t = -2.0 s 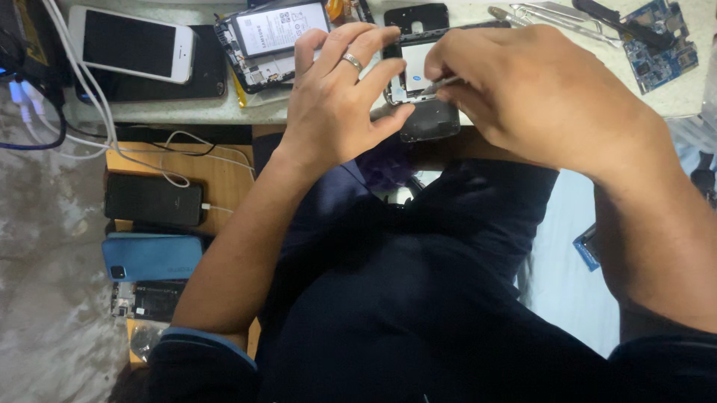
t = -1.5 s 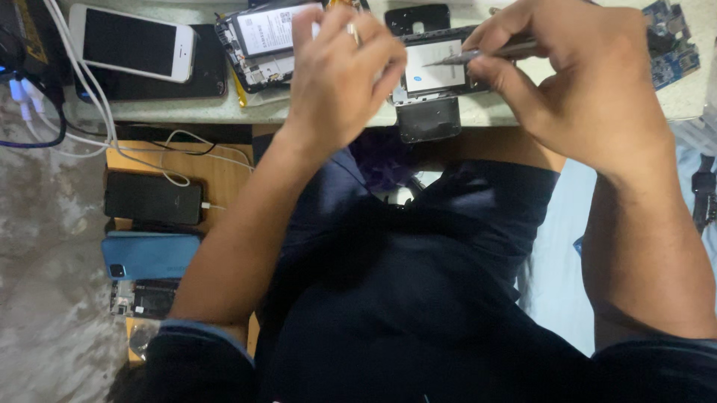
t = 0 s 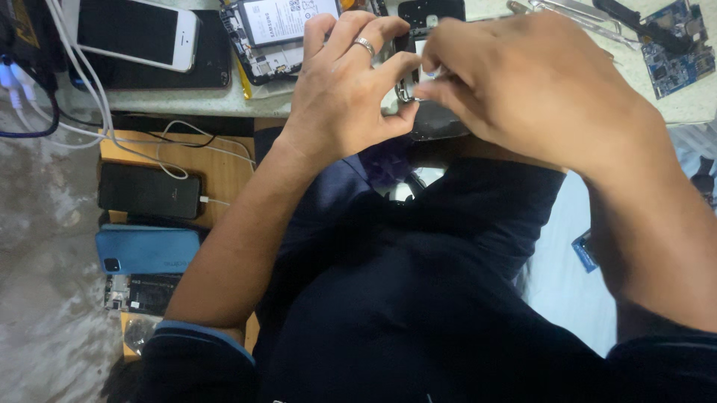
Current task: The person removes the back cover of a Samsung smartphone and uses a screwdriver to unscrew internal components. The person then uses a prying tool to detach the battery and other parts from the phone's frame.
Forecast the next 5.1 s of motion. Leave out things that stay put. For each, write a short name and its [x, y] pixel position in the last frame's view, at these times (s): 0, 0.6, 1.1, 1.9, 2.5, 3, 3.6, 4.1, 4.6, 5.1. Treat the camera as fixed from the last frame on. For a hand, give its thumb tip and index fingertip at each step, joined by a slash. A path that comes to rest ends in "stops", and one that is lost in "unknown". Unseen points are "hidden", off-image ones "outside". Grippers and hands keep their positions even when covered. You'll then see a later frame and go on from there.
opened smartphone with white battery: [419, 65] [417, 92] [405, 89] [417, 79] [457, 58] [457, 58] [476, 62] [443, 15] [394, 15] [442, 47]
silver screwdriver with red cap: hidden hidden hidden hidden [488, 77] [596, 62] [594, 94] [525, 60] [524, 30] [524, 30]
left hand: [398, 99]/[405, 67] [397, 100]/[405, 64] [397, 100]/[403, 66] [397, 100]/[399, 68] [406, 97]/[405, 87] [408, 11]/outside [437, 105]/[455, 17] [421, 69]/outside [394, 74]/outside [421, 104]/[403, 18]
right hand: [426, 91]/[437, 73] [421, 87]/[421, 60] [415, 100]/[413, 70] [427, 96]/[425, 69] [475, 81]/[486, 70] [589, 65]/[622, 59] [580, 94]/[599, 89] [535, 78]/[539, 73] [521, 79]/[525, 74] [496, 72]/[514, 30]

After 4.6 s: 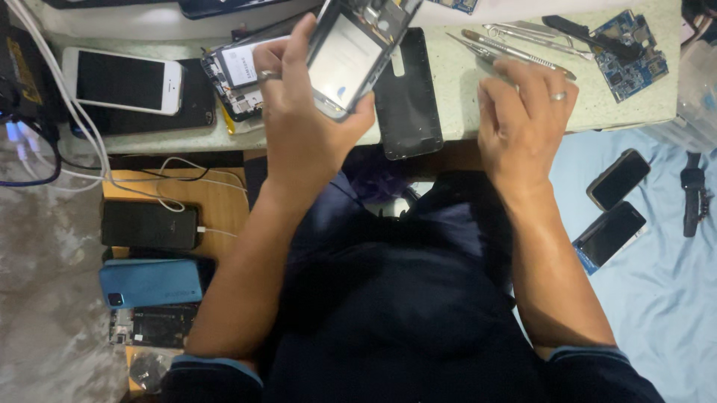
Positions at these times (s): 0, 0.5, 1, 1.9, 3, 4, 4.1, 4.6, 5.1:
opened smartphone with white battery: [357, 47] [404, 71] [432, 44] [387, 17] [357, 60] [423, 66] [423, 67] [424, 68] [414, 99]
black phone back cover: [408, 94] [408, 94] [408, 94] [408, 94] [436, 74] [429, 64] stops
left hand: [365, 98]/[307, 29] [392, 123]/[362, 50] [387, 80]/[392, 43] [392, 69]/outside [309, 66]/[369, 51] [381, 61]/[404, 16] [382, 62]/[405, 16] [388, 68]/[413, 25] [390, 87]/[413, 40]
right hand: [485, 93]/[486, 89] [458, 89]/[469, 51] [451, 43]/[461, 12] [442, 102]/[467, 39] [453, 120]/[455, 65] [453, 59]/[484, 3] [454, 60]/[485, 2] [442, 50]/[468, 5] [416, 31]/[437, 6]

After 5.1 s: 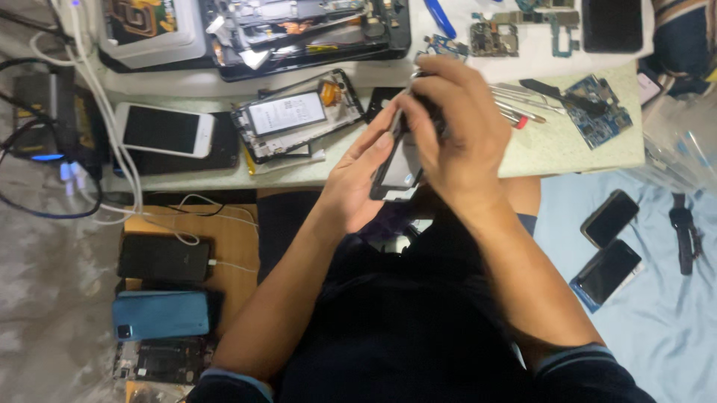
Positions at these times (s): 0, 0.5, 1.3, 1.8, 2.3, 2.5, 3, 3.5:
opened smartphone with white battery: [406, 148] [393, 184] [404, 193] [401, 196] stops
silver screwdriver with red cap: [507, 116] [491, 107] [499, 143] [465, 159] [466, 155] [462, 152] stops
left hand: [385, 138]/[403, 101] [381, 183]/[381, 115] [399, 206]/[406, 134] [395, 203]/[402, 133] stops
right hand: [404, 98]/[419, 82] [491, 115]/[498, 105] [516, 142]/[536, 132] [468, 162]/[492, 157] [454, 159]/[456, 144] [450, 155]/[453, 137] stops

